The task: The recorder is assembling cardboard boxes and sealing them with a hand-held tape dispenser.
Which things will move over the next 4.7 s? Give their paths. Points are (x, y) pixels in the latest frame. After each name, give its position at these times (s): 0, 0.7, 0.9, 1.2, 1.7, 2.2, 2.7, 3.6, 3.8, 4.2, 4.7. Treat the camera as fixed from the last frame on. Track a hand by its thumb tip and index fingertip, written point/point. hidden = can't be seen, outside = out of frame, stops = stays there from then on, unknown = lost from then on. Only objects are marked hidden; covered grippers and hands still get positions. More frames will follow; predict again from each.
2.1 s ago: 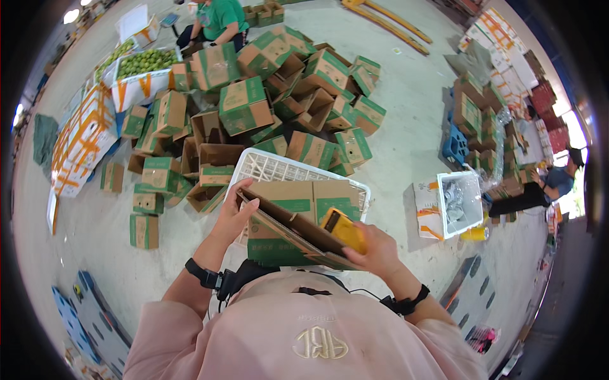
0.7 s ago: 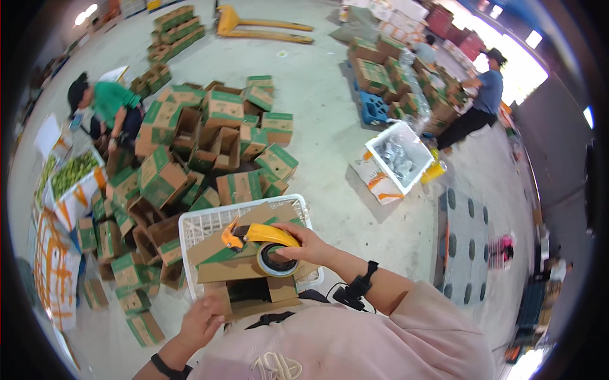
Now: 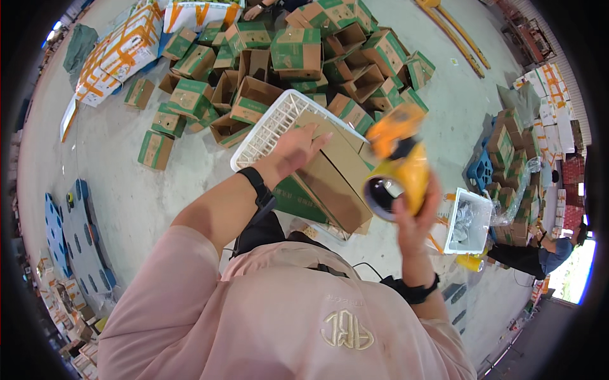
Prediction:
yellow tape dispenser: (398, 166) (316, 100) (303, 133) (331, 142) (377, 234) (405, 123) (381, 178) (379, 205) (376, 213) (377, 219) (354, 204)
brown and green cardboard box: (328, 176) (361, 189) (365, 202) (370, 196) (351, 184) (357, 193) (359, 198) (340, 74) stops
brown and green cardboard box: (300, 195) (300, 195) (300, 195) (300, 195) (300, 195) (300, 195) (300, 195) (322, 183) (321, 180) (314, 195) (315, 182)
left hand: (327, 136)/(314, 130) (330, 205)/(346, 180) (337, 204)/(354, 186) (331, 206)/(342, 186) (321, 200)/(330, 185) (304, 225)/(326, 196) (316, 234)/(337, 206) (284, 170)/(275, 159) (284, 165)/(286, 156) (274, 146)/(281, 123) (303, 133)/(299, 114)
right hand: (396, 198)/(427, 169) (313, 88)/(326, 84) (285, 119)/(300, 110) (335, 139)/(345, 119) (372, 245)/(382, 228) (404, 108)/(418, 106) (377, 163)/(394, 162) (378, 216)/(377, 210) (378, 223)/(377, 219) (375, 232)/(388, 220) (354, 223)/(365, 202)

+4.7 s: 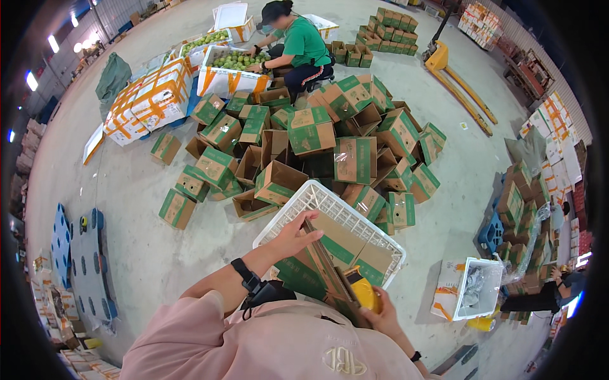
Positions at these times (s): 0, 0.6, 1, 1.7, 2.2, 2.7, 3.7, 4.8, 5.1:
yellow tape dispenser: (363, 292) (367, 299) (391, 251) (407, 239) (365, 268) (404, 252) (309, 237) (375, 281) (364, 281)
brown and green cardboard box: (328, 271) (326, 276) (353, 275) (329, 273) (320, 276) (334, 269) (331, 279) (341, 291) (341, 291)
left hand: (320, 234)/(317, 213) (316, 241)/(315, 225) (312, 261)/(317, 242) (352, 313)/(378, 301) (284, 297)/(295, 280) (325, 246)/(319, 230) (335, 302)/(351, 278) (348, 271)/(352, 263) (334, 268)/(340, 261)
right hand: (361, 309)/(373, 289) (364, 313)/(377, 294) (380, 270)/(397, 247) (413, 248)/(423, 230) (371, 278)/(377, 258) (403, 279)/(426, 249) (293, 225)/(302, 215) (377, 304)/(398, 279) (367, 307)/(384, 281)

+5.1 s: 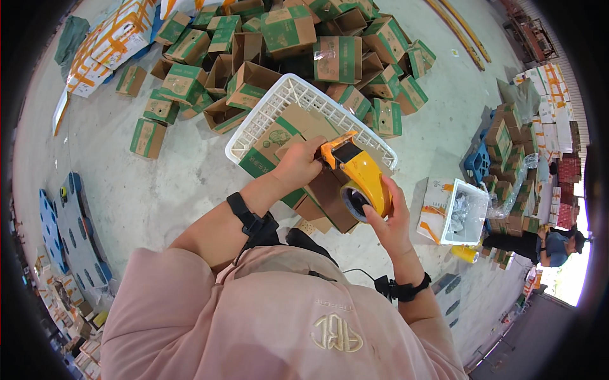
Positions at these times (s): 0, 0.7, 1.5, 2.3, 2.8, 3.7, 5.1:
yellow tape dispenser: (359, 177) (360, 183) (396, 178) (394, 191) (382, 181) (377, 176) (367, 189)
left hand: (321, 163)/(327, 154) (322, 162)/(331, 153) (361, 165)/(359, 153) (378, 189)/(379, 184) (364, 179)/(367, 171) (359, 180)/(374, 167) (329, 146)/(323, 129)
right hand: (365, 210)/(384, 177) (364, 219)/(386, 190) (425, 195)/(406, 180) (425, 206)/(406, 199) (417, 195)/(405, 190) (393, 197)/(401, 174) (369, 215)/(394, 193)

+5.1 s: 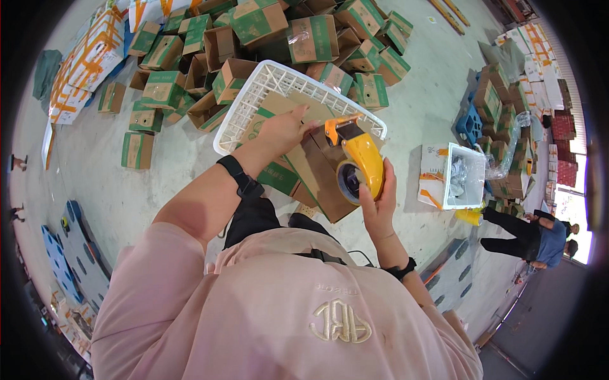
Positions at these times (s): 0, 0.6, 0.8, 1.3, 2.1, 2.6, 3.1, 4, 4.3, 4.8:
yellow tape dispenser: (357, 160) (347, 170) (346, 177) (342, 165) (359, 216) (332, 68) (312, 104) (369, 169) (385, 174) (398, 174)
brown and green cardboard box: (319, 171) (320, 170) (320, 170) (328, 170) (340, 160) (323, 134) (315, 144) (271, 29) stops
brown and green cardboard box: (281, 161) (281, 161) (281, 161) (281, 161) (281, 161) (281, 161) (281, 161) (299, 161) (321, 146) (314, 144)
left hand: (313, 123)/(304, 108) (299, 109)/(297, 109) (280, 71)/(279, 74) (301, 132)/(298, 130) (304, 125)/(295, 113) (312, 196)/(328, 163) (319, 194)/(331, 170) (252, 162)/(247, 156) (294, 138)/(287, 126) (258, 137)/(268, 123)
right hand: (364, 185)/(385, 160) (353, 208)/(381, 174) (352, 211)/(372, 176) (348, 198)/(366, 161) (358, 219)/(365, 200) (335, 59)/(344, 51) (302, 88)/(314, 82) (372, 183)/(371, 176) (384, 184)/(384, 183) (398, 182)/(396, 178)

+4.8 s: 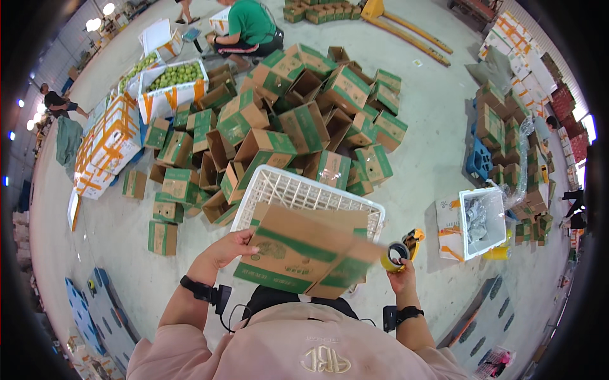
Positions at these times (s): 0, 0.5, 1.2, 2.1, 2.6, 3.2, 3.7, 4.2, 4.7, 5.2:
yellow tape dispenser: (402, 252) (351, 271) (315, 226) (370, 189) (337, 238) (326, 250) (321, 219) (262, 227) (361, 285) (378, 245)
brown and green cardboard box: (304, 252) (301, 254) (301, 258) (303, 249) (293, 257) (310, 255) (307, 257) (294, 261) (300, 258) (304, 256)
left hand: (257, 249)/(264, 235) (286, 219)/(275, 198) (282, 260)/(284, 248) (299, 284)/(315, 268) (262, 261)/(265, 244) (277, 230)/(272, 209) (298, 283)/(308, 255) (315, 282)/(319, 255) (296, 276)/(299, 262) (282, 280)/(279, 256)
right hand: (402, 260)/(400, 256) (351, 288)/(358, 265) (322, 244)/(333, 214) (373, 206)/(384, 182) (345, 248)/(351, 229) (334, 277)/(348, 240) (331, 238)/(345, 211) (245, 220)/(254, 206) (375, 306)/(378, 283) (374, 252)/(379, 236)

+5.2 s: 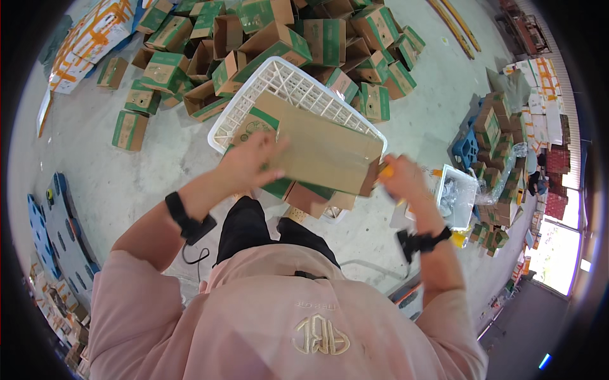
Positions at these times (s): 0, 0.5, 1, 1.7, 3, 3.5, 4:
yellow tape dispenser: (384, 171) (322, 128) (345, 196) (353, 186) (376, 139) (365, 125) (369, 143)
brown and green cardboard box: (325, 152) (331, 179) (342, 159) (197, 113) stops
brown and green cardboard box: (257, 123) (257, 123) (257, 123) (297, 155) (344, 156) (338, 163) (321, 180)
left hand: (278, 181)/(281, 151) (312, 216)/(327, 184) (305, 209)/(323, 178) (248, 138)/(235, 115) (286, 143)/(289, 122) (333, 199)/(353, 190) (326, 207)/(336, 197)
right hand: (380, 177)/(386, 162) (304, 106)/(318, 101) (343, 203)/(353, 189) (354, 198)/(354, 193) (371, 152)/(386, 141) (365, 141)/(379, 123) (375, 156)/(384, 132)

